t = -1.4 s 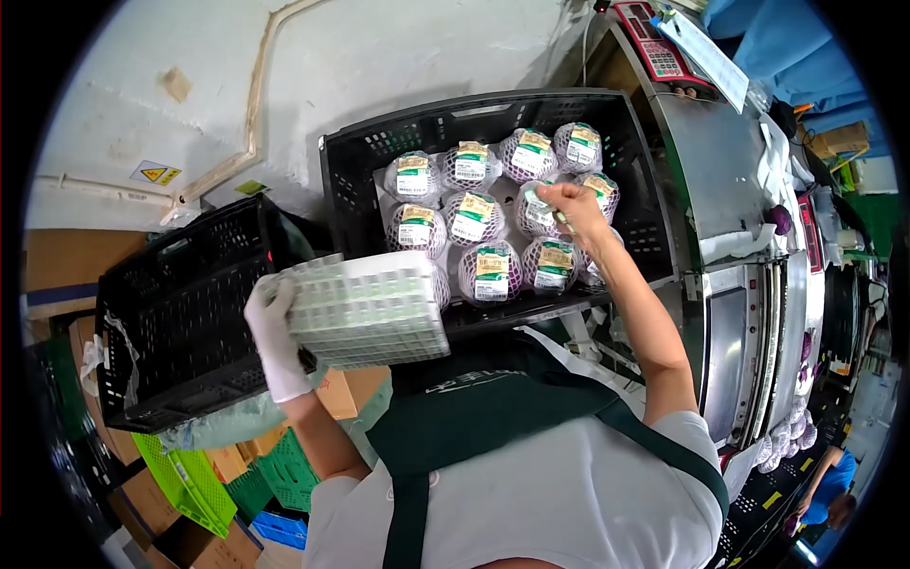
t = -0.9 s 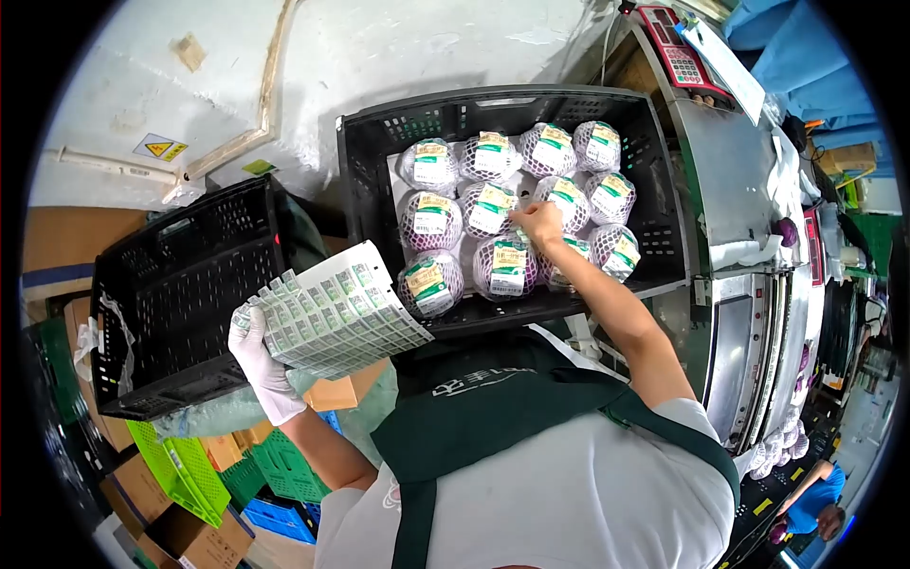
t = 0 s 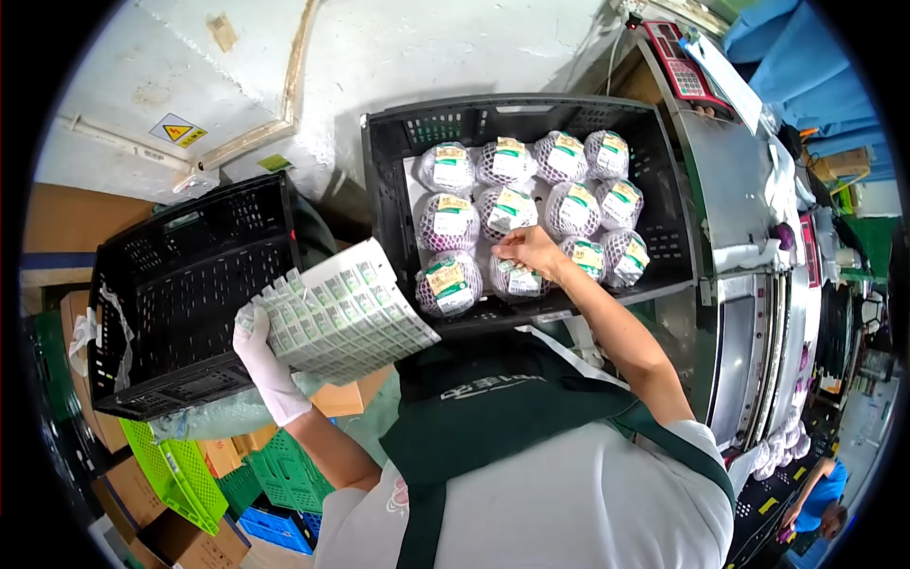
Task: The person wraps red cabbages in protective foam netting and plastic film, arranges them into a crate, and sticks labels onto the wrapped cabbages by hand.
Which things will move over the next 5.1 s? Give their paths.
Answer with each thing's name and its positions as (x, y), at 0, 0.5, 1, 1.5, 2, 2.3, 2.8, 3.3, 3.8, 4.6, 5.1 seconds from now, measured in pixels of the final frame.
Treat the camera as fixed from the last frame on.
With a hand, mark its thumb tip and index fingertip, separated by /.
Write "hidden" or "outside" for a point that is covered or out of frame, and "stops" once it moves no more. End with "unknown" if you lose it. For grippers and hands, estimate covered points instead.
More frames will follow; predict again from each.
sheet of small green-and-white stickers: (343, 314) (350, 298) (367, 290) (482, 279) (586, 280) (598, 289) (604, 307) (604, 311) (582, 299) (495, 243) (548, 279)
left hand: (260, 307)/(263, 301) (261, 281)/(264, 275) (278, 268)/(282, 262) (417, 206)/(419, 208) (620, 215)/(606, 208) (646, 239)/(632, 228) (660, 262)/(656, 248) (658, 274)/(655, 263) (608, 240)/(605, 226) (463, 166)/(453, 164) (583, 221)/(579, 210)
right hand: (493, 250)/(500, 249) (469, 281)/(476, 271) (535, 268)/(539, 254) (587, 283)/(593, 281) (659, 358)/(658, 357) (676, 375)/(672, 374) (694, 350)/(706, 335) (675, 322)/(689, 303) (661, 288)/(665, 285) (598, 268)/(609, 261) (618, 263)/(623, 240)

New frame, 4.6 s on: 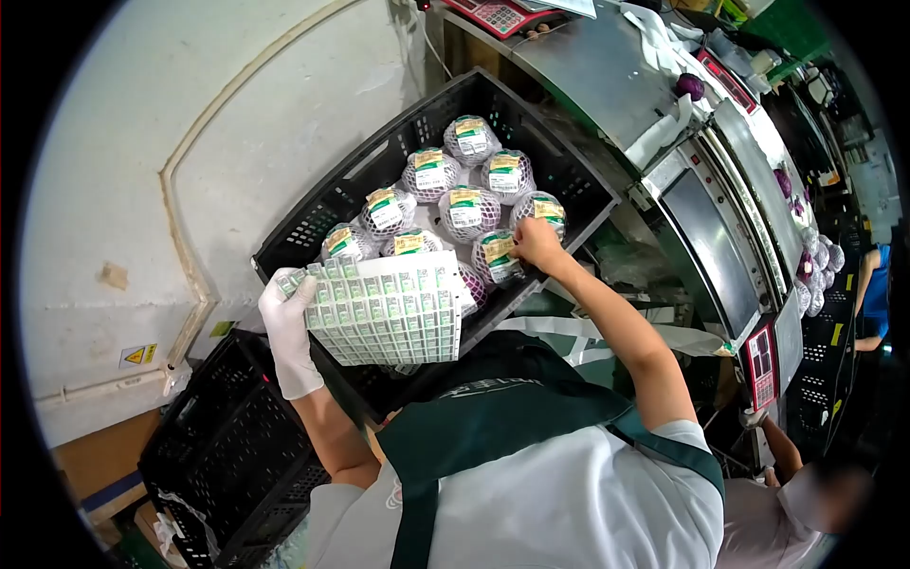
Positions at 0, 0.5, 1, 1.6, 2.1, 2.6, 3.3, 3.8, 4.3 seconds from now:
sheet of small green-and-white stickers: (384, 310) (450, 307) (435, 306) (411, 308) (424, 287) (529, 104) (637, 97) stops
left hand: (312, 276)/(308, 277) (422, 255)/(416, 247) (382, 257)/(377, 250) (346, 266)/(340, 270) (355, 247)/(349, 250) (387, 165)/(370, 148) (313, 329)/(296, 335) (312, 322)/(318, 325) (341, 358)/(343, 361)
right hand: (514, 252)/(520, 239) (476, 269)/(475, 241) (551, 202)/(556, 202) (560, 217)/(567, 211) (544, 202)/(543, 198) (607, 113)/(602, 115) (522, 128)/(537, 109) (513, 124)/(532, 131) (509, 120)/(532, 122)

